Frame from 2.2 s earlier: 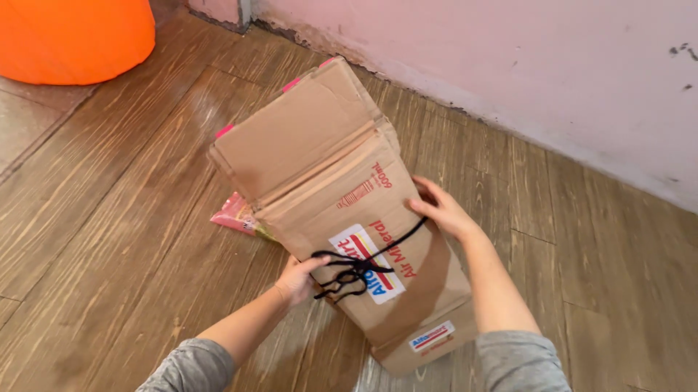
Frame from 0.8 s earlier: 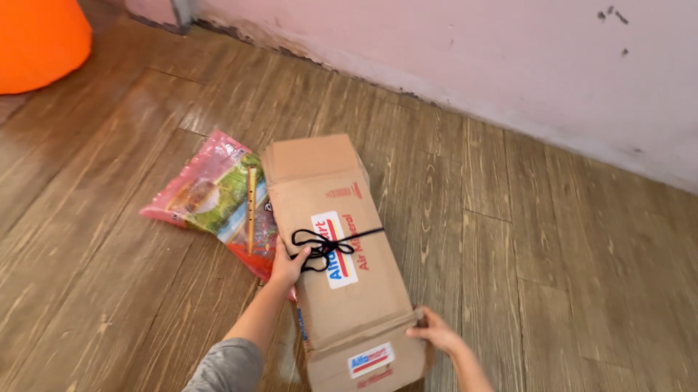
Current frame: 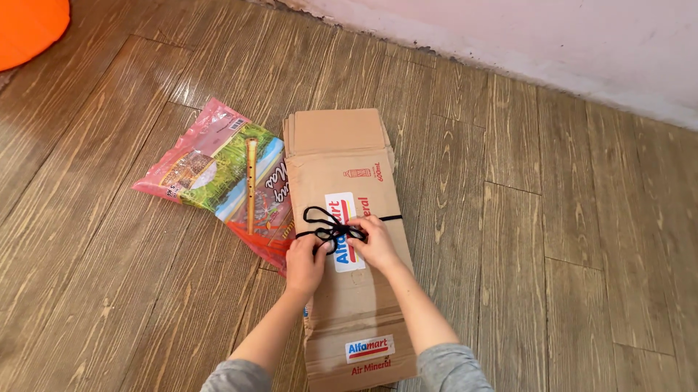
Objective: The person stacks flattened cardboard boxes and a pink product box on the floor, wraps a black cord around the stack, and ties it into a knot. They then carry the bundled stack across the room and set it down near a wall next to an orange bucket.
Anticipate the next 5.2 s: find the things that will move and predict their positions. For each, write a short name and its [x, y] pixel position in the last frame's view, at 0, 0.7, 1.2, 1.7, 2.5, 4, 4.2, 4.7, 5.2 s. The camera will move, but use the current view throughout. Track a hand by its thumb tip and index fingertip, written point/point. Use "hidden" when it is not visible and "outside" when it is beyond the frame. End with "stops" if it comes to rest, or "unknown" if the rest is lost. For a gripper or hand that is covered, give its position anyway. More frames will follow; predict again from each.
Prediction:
stack of flattened cardboard boxes: [347, 240] [347, 240] [347, 240] [347, 240] [347, 240] [364, 246] [365, 246] [369, 251] [369, 251]
black cord: [337, 230] [342, 230] [342, 228] [342, 228] [348, 229] [359, 236] [360, 236] stops
left hand: [328, 245]/[320, 246] [322, 211]/[324, 203] [336, 213]/[333, 220] [323, 208]/[321, 203] [341, 241]/[339, 232] [342, 249]/[321, 234] [345, 250]/[320, 239] [354, 240]/[351, 221] [358, 244]/[354, 237]
right hand: [350, 241]/[350, 223] [357, 234]/[357, 227] [355, 238]/[356, 230] [355, 236]/[359, 235] [359, 238]/[365, 237] [372, 241]/[371, 241] [368, 244]/[371, 240] [372, 238]/[371, 240] [372, 239]/[371, 241]

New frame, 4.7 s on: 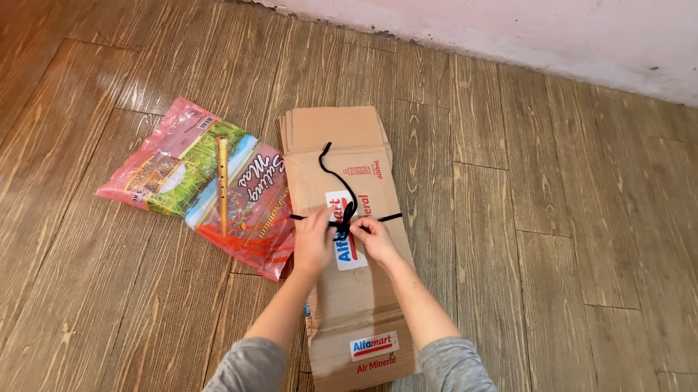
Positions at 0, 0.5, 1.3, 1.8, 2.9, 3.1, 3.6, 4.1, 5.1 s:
left hand: [335, 232]/[330, 213] [338, 235]/[335, 228] [336, 233]/[342, 221] [335, 221]/[333, 215] [336, 229]/[333, 228] [333, 229]/[332, 227] [339, 240]/[340, 227] [337, 241]/[341, 230] [336, 233]/[335, 227]
right hand: [352, 227]/[351, 230] [352, 229]/[351, 230] [351, 234]/[352, 231] [354, 235]/[354, 230] [378, 225]/[368, 217] [367, 231]/[362, 218] [364, 232]/[373, 213] [351, 241]/[354, 238] [340, 243]/[345, 241]

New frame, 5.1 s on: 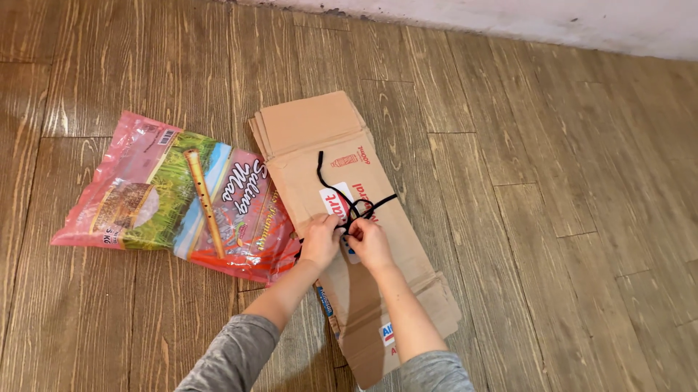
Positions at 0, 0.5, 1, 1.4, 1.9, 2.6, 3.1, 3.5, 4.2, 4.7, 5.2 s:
black cord: [349, 220] [353, 219] [355, 222] [357, 221] [349, 215] [351, 210] [354, 212] [362, 207] [361, 207] [346, 215] [342, 217]
left hand: [341, 229]/[338, 223] [342, 222]/[343, 219] [349, 209]/[343, 208] [347, 229]/[344, 223] [335, 208]/[333, 215] [335, 207]/[335, 218] [347, 205]/[344, 206] [355, 217]/[348, 207] [351, 218]/[350, 212] [323, 214]/[326, 205] [267, 185]/[267, 159]
right hand: [348, 237]/[352, 233] [351, 239]/[355, 236] [360, 233]/[365, 224] [374, 229]/[376, 229] [395, 212]/[392, 215] [363, 215]/[359, 224] [360, 214]/[356, 217] [364, 213]/[359, 215] [348, 225]/[345, 214] [355, 213]/[352, 224] [356, 218]/[352, 214]

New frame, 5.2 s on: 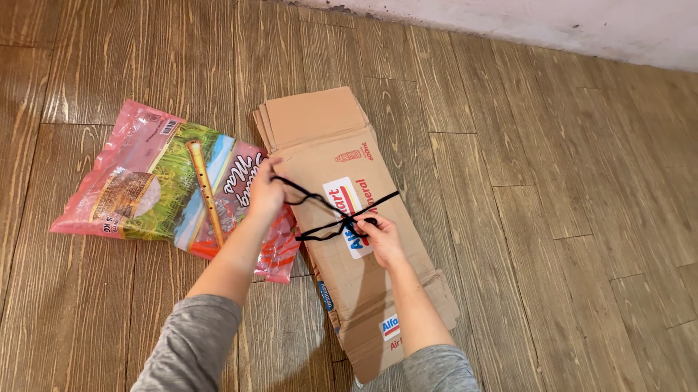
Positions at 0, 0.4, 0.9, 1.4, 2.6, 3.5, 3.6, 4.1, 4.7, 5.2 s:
stack of flattened cardboard boxes: [352, 221] [352, 221] [352, 221] [352, 221] [340, 228] [328, 228] [325, 229] [336, 216] [392, 145] [391, 130]
black cord: [347, 220] [347, 214] [357, 214] [344, 220] [320, 212] [312, 223] [310, 223] [316, 199] [370, 162] [339, 95]
left hand: [274, 183]/[277, 157] [293, 196]/[293, 176] [330, 225]/[324, 222] [339, 213]/[334, 202] [285, 185]/[283, 185] [251, 252]/[250, 245] [264, 246]/[257, 254] [277, 216]/[274, 215] [340, 170]/[325, 128] [297, 144]/[299, 109]
right hand: [361, 223]/[357, 218] [380, 215]/[378, 205] [448, 194]/[460, 170] [437, 215]/[438, 200] [369, 233]/[398, 218] [407, 217]/[410, 225] [397, 221]/[398, 227] [406, 215]/[402, 216] [462, 169]/[452, 166] [475, 128]/[464, 119]

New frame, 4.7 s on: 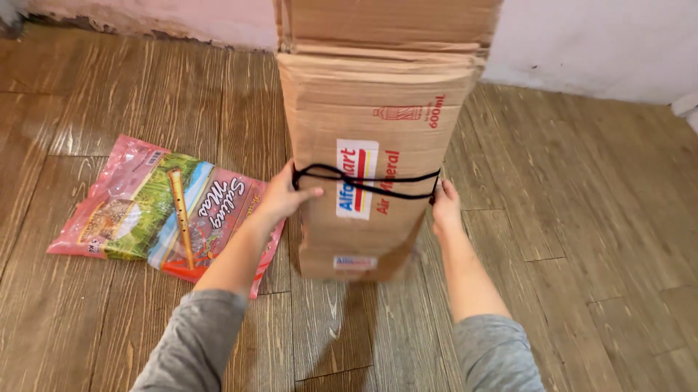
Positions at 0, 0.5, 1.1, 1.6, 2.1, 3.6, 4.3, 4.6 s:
stack of flattened cardboard boxes: [369, 163] [365, 149] [337, 206] [327, 206] [336, 209] [326, 218] [343, 205] [345, 204]
black cord: [351, 181] [315, 123] [322, 191] [318, 193] [335, 214] [357, 167] [341, 181] [345, 182]
left hand: [322, 189]/[307, 154] [282, 170]/[282, 139] [274, 221]/[275, 193] [290, 211]/[276, 201] [298, 220]/[285, 196] [355, 167]/[358, 154] [351, 176]/[362, 174] [346, 174]/[345, 177]
right hand: [438, 180]/[429, 178] [440, 142]/[429, 134] [416, 233]/[411, 232] [397, 231]/[395, 238] [441, 160]/[436, 151] [328, 198]/[324, 186] [355, 189]/[353, 180] [362, 178]/[364, 176]

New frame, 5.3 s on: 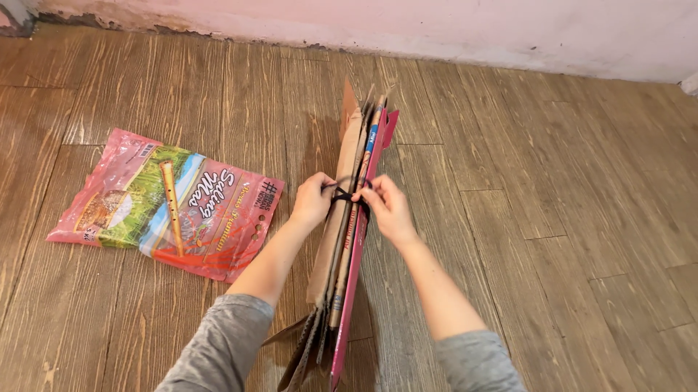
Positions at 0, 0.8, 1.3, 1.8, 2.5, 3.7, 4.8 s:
stack of flattened cardboard boxes: [348, 221] [351, 226] [351, 226] [351, 226] [351, 226] [351, 226] [358, 182]
black cord: [347, 196] [350, 195] [360, 201] [362, 206] [359, 215] [358, 205] [343, 161]
left hand: [333, 186]/[330, 187] [350, 187]/[348, 186] [341, 175]/[341, 189] [356, 193]/[359, 191] [358, 203]/[360, 192] [334, 196]/[330, 199] [318, 180]/[309, 162]
right hand: [364, 188]/[365, 192] [362, 195]/[364, 191] [369, 194]/[368, 197] [368, 204]/[370, 198] [366, 203]/[368, 198] [380, 207]/[382, 206] [393, 182]/[387, 189]

